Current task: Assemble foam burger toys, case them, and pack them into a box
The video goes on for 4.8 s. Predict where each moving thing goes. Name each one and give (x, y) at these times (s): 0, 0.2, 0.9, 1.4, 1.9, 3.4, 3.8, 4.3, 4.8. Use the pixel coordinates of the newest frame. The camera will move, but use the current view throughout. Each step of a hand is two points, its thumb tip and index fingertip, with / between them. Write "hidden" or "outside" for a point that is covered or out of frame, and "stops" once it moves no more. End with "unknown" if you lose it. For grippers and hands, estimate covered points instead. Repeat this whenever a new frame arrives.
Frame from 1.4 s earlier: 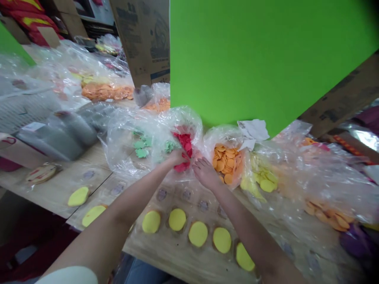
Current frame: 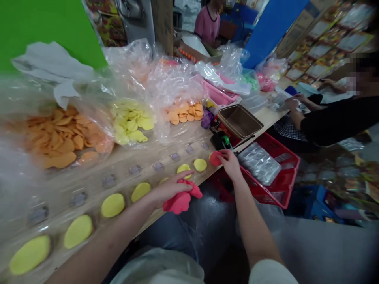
bunch of red foam slices: (181, 199) (184, 196) (196, 185) (188, 193) (194, 182) (176, 180) (176, 193) (165, 188) (174, 198)
red foam slice: hidden hidden hidden (205, 173) (201, 165) stops
red foam slice: hidden hidden hidden hidden hidden hidden (191, 180) (207, 168) (182, 170)
right hand: (220, 156)/(220, 152) (219, 157)/(216, 152) (213, 169)/(209, 166) (211, 166)/(209, 165) (205, 160)/(204, 159) (206, 171)/(205, 164) (197, 175)/(190, 174) (209, 166)/(208, 162) (185, 183)/(181, 175)

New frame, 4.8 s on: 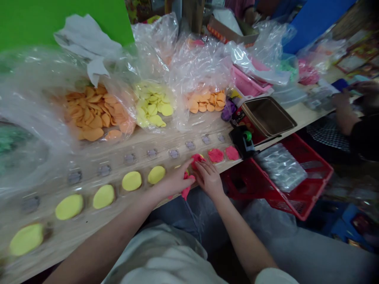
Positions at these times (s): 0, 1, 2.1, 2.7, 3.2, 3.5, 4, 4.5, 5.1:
bunch of red foam slices: (187, 185) (169, 188) hidden hidden hidden (153, 180) (152, 190) (121, 203) (130, 192)
left hand: (194, 178)/(194, 160) (183, 173)/(183, 171) (166, 185)/(178, 174) (169, 186)/(183, 174) (166, 186)/(183, 172) (161, 178)/(167, 166) (145, 182)/(155, 176) (121, 197)/(135, 181) (140, 174)/(147, 175)
right hand: (199, 172)/(196, 164) (198, 176)/(197, 169) (186, 171)/(186, 167) (185, 191)/(185, 178) (188, 189)/(187, 181) (187, 193)/(183, 184) (159, 180)/(161, 178) (159, 168)/(159, 166) (150, 172)/(148, 165)

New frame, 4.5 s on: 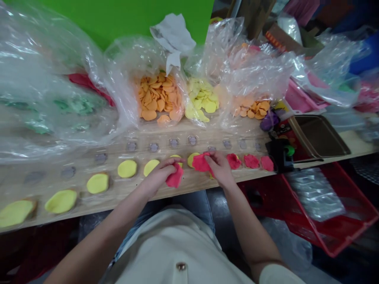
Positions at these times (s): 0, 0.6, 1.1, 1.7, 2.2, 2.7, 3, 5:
bunch of red foam slices: (174, 176) (179, 170) (178, 170) (177, 171) (177, 164) stops
red foam slice: (201, 163) (195, 163) (194, 161) (196, 156) stops
left hand: (176, 170)/(184, 161) (191, 157)/(193, 159) (188, 157)/(193, 153) (179, 161)/(184, 155) (170, 166)/(173, 154) (168, 179)/(172, 164) (171, 181)/(176, 163) (94, 85)/(99, 86)
right hand: (207, 156)/(205, 154) (197, 158)/(195, 151) (203, 163)/(201, 155) (194, 174)/(193, 163) (184, 165)/(183, 156) (180, 171)/(181, 160) (181, 173)/(182, 161) unknown

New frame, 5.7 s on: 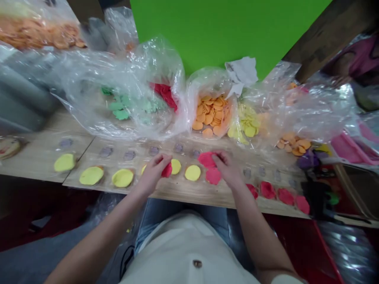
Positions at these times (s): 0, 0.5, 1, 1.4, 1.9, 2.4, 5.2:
red foam slice: (207, 159) (193, 170) stops
red foam slice: (166, 169) (170, 176) (174, 183) (173, 170) (169, 166) stops
left hand: (173, 158)/(174, 163) (177, 190)/(195, 177) (180, 183)/(183, 169) (166, 168)/(163, 161) (156, 172)/(164, 164) (163, 183)/(170, 171) (162, 103)/(166, 105)
right hand: (210, 157)/(206, 155) (202, 170)/(197, 161) (208, 176)/(200, 166) (178, 165)/(176, 163) (173, 162)/(171, 159) (177, 164)/(174, 161) (178, 106)/(176, 102)

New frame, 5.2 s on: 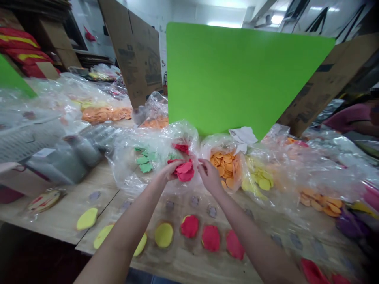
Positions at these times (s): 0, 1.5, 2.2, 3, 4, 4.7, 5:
bunch of red foam slices: (184, 170) (145, 215) (141, 281) (163, 273) (129, 279) (145, 240) (147, 250)
red foam slice: hidden (182, 209) (157, 238) (158, 235) stops
red foam slice: hidden hidden hidden hidden hidden (163, 221) (162, 231)
left hand: (183, 161)/(186, 162) (140, 204)/(154, 204) outside/(156, 259) (156, 283)/(165, 265) (132, 276)/(142, 250) (139, 241)/(144, 224) (145, 239)/(155, 232)
right hand: (198, 166)/(196, 162) (187, 197)/(185, 193) (171, 232)/(167, 222) (177, 242)/(167, 227) (140, 245)/(142, 245) (173, 212)/(174, 212) (160, 232)/(162, 225)

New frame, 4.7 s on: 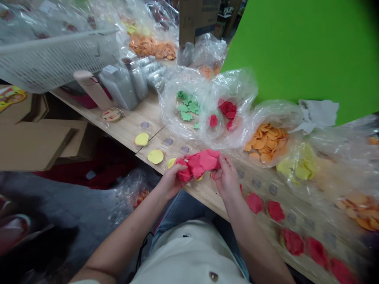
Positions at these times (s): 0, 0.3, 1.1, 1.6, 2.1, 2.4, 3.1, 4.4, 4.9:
bunch of red foam slices: (192, 166) (193, 173) (152, 183) (163, 179) (166, 177) (162, 179) (146, 178) (141, 177) (146, 172)
red foam slice: (209, 159) (207, 166) (174, 165) (175, 164) (176, 166) (176, 166) hidden hidden hidden
red foam slice: hidden hidden hidden hidden hidden hidden (162, 170) (151, 158) (155, 156)
left hand: (189, 165)/(190, 156) (195, 166)/(199, 165) (155, 178)/(157, 163) (162, 184)/(169, 159) (163, 182)/(173, 159) (161, 183)/(169, 159) (153, 165)/(155, 165) (142, 176)/(144, 158) (147, 175)/(150, 153)
right hand: (222, 156)/(219, 157) (206, 166)/(205, 163) (177, 162)/(175, 159) (179, 177)/(182, 164) (177, 180)/(179, 167) (178, 173)/(180, 160) (172, 168)/(170, 162) (158, 153)/(158, 150) (154, 169)/(152, 158)

